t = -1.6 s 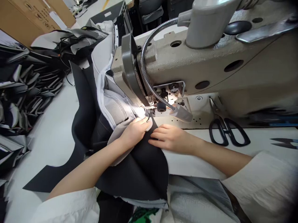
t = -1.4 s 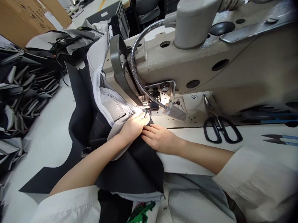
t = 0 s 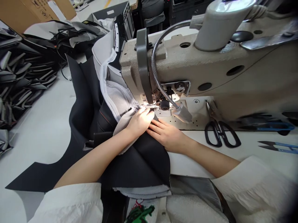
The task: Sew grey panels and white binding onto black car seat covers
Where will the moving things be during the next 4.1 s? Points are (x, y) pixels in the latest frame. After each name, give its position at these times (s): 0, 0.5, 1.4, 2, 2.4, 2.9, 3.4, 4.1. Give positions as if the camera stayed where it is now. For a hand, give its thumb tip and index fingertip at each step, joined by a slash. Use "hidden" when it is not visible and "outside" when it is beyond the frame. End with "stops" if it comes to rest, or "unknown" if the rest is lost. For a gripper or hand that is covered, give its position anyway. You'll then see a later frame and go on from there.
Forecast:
black and grey car seat cover: (111, 123) (111, 120) (110, 112) (110, 111) (113, 107) (115, 104) (116, 106) (111, 98)
left hand: (151, 116)/(152, 117) (150, 119)/(152, 115) (138, 127)/(147, 118) (143, 134)/(150, 115) (145, 133)/(151, 114) (145, 125)/(150, 111) (142, 131)/(148, 121) (147, 122)/(151, 114)
right hand: (159, 138)/(147, 130) (158, 138)/(148, 133) (134, 156)/(132, 152) (128, 171)/(134, 158) (131, 162)/(134, 147) (138, 147)/(133, 137) (143, 150)/(141, 143) (151, 136)/(145, 130)

